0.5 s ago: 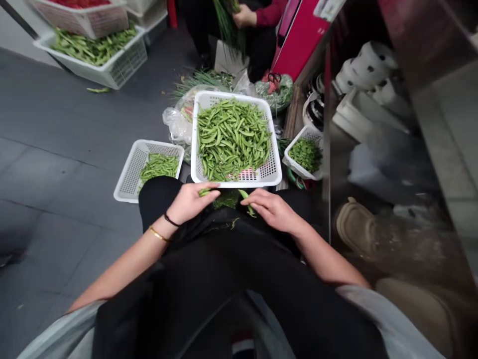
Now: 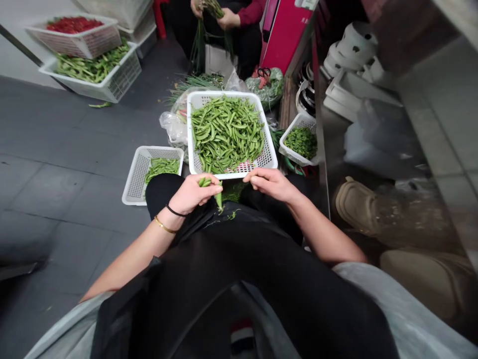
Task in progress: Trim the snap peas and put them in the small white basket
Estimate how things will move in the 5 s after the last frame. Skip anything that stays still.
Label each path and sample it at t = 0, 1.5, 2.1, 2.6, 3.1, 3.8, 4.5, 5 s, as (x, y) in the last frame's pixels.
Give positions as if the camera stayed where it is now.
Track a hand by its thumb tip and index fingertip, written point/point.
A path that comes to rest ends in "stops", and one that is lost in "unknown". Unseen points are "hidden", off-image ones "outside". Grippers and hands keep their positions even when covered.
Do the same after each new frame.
bunch of green snap peas: (205, 183) (200, 169) (205, 152) (190, 168) (210, 178) (196, 175) (203, 179) (207, 188)
handful of green snap peas: hidden hidden hidden hidden hidden (243, 171) (226, 185) (256, 169)
left hand: (225, 186)/(219, 185) (219, 170)/(216, 169) (215, 144)/(216, 153) (207, 168)/(205, 170) (229, 180)/(223, 177) (209, 171)/(203, 172) (219, 173)/(215, 176) (221, 189)/(223, 188)
right hand: (245, 181)/(240, 182) (237, 174)/(241, 180) (234, 153)/(234, 161) (249, 183)/(246, 184) unknown

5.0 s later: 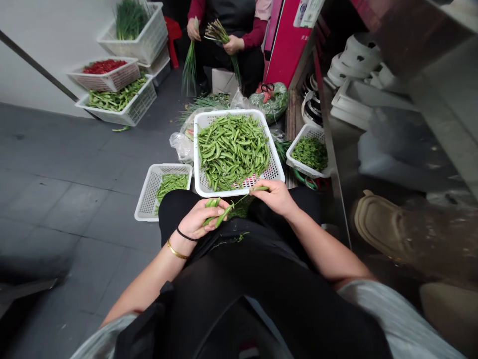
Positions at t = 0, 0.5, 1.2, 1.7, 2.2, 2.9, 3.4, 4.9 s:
bunch of green snap peas: (212, 210) (217, 216) (222, 216) (210, 209) (215, 224) (202, 210) (218, 211) (210, 213)
handful of green snap peas: (261, 188) (244, 209) hidden hidden (273, 201) (255, 209) (242, 214) hidden
left hand: (226, 211)/(228, 209) (234, 223)/(231, 221) (236, 221)/(238, 212) (229, 205)/(225, 210) (231, 222)/(233, 227) (213, 203)/(214, 204) (234, 213)/(233, 204) (224, 205)/(218, 210)
right hand: (249, 192)/(249, 195) (233, 215)/(234, 221) (233, 225)/(229, 228) (238, 222)/(240, 226) (259, 208)/(258, 206) (245, 214)/(244, 221) (236, 206)/(221, 193) (243, 203)/(244, 208)

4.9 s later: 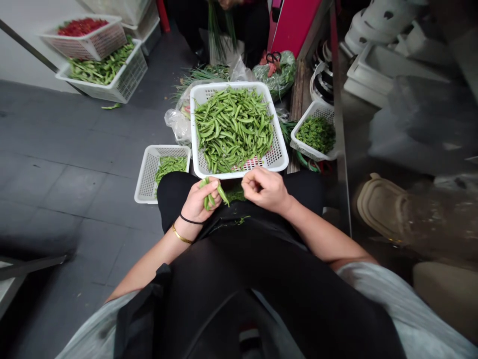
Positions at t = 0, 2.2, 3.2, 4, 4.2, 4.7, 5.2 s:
bunch of green snap peas: hidden hidden (229, 196) (227, 195) (224, 193) (194, 181) (206, 190)
left hand: (223, 186)/(218, 191) (144, 154)/(140, 153) (228, 186)/(228, 191) (231, 199)/(227, 200) (226, 195)/(226, 196) (194, 180)/(196, 182) (213, 179)/(221, 179)
right hand: (244, 185)/(245, 190) (228, 157)/(234, 157) (230, 184)/(232, 188) (228, 190)/(231, 196) (232, 189)/(232, 198) (234, 164)/(231, 165) (219, 159)/(222, 156)

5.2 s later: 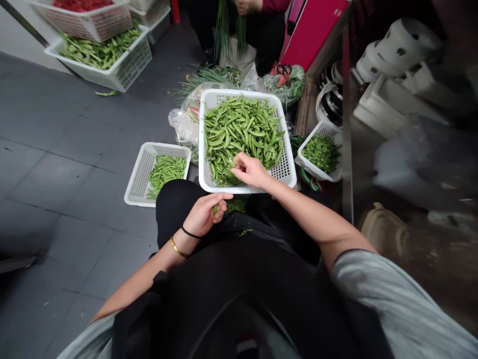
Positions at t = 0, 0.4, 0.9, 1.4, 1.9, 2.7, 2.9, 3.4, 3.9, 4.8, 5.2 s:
bunch of green snap peas: (216, 208) (237, 205) (240, 217) (230, 228) (216, 207) (202, 194) (204, 195) (213, 198) (216, 182) (217, 196) (221, 198)
handful of green snap peas: hidden hidden hidden hidden hidden hidden hidden (253, 163) (237, 179) (239, 217) (249, 208)
left hand: (225, 197)/(232, 197) (234, 197)/(236, 200) (243, 205)/(242, 213) (241, 217)/(242, 231) (212, 197)/(219, 198) (214, 186)/(209, 189) (216, 186)/(210, 189) (227, 189)/(220, 192) (233, 181)/(227, 182) (231, 193)/(227, 198) (236, 200)/(232, 205)
right hand: (230, 173)/(233, 170) (244, 212)/(242, 210) (246, 226)/(250, 233) (251, 223)/(252, 220) (262, 212)/(263, 223) (232, 182)/(236, 176) (235, 181)/(236, 176) (248, 160)/(249, 162) (232, 183)/(234, 184) (238, 208)/(240, 213) (236, 211)/(240, 212)

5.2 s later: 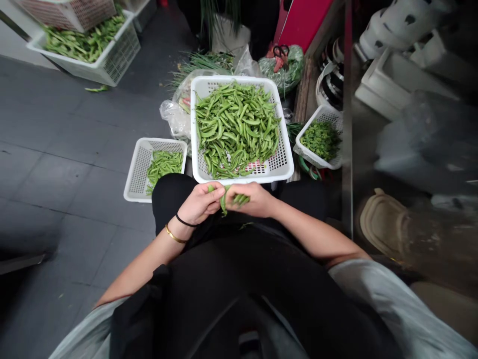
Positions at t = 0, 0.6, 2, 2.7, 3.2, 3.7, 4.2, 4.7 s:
bunch of green snap peas: (211, 190) (217, 210) (207, 203) (210, 199) (220, 214) (224, 223) (195, 202) (212, 198)
handful of green snap peas: (241, 199) (248, 206) (244, 202) (257, 223) (289, 194) (249, 232) (248, 203) (237, 212)
left hand: (226, 191)/(224, 197) (234, 213)/(230, 219) (226, 202)/(227, 192) (231, 197)/(224, 198) (235, 217)/(235, 215) (243, 233)/(240, 232) (210, 191)/(212, 186) (236, 202)/(229, 202)
right hand: (227, 203)/(232, 204) (234, 210)/(241, 213) (238, 211)/(230, 198) (244, 213)/(242, 214) (263, 195)/(258, 199) (240, 221)/(242, 222) (239, 212)/(232, 201) (240, 210)/(234, 217)

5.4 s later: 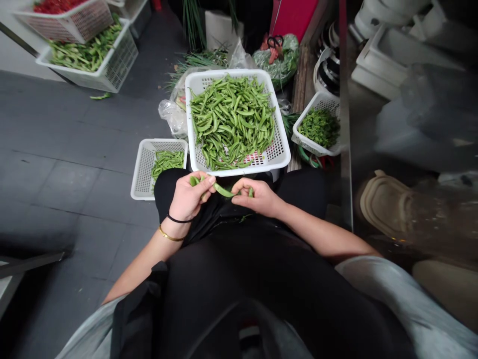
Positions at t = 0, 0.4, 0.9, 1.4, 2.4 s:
bunch of green snap peas: (195, 182) (197, 187) (211, 200) (222, 210) (184, 188)
left hand: (216, 179)/(211, 182) (217, 181)/(213, 184) (225, 197)/(228, 199) (235, 210)/(230, 213) (199, 183)/(201, 183)
right hand: (232, 198)/(235, 197) (230, 198)/(232, 201) (255, 175)/(254, 183) (229, 199)/(236, 204) (234, 154)/(233, 152)

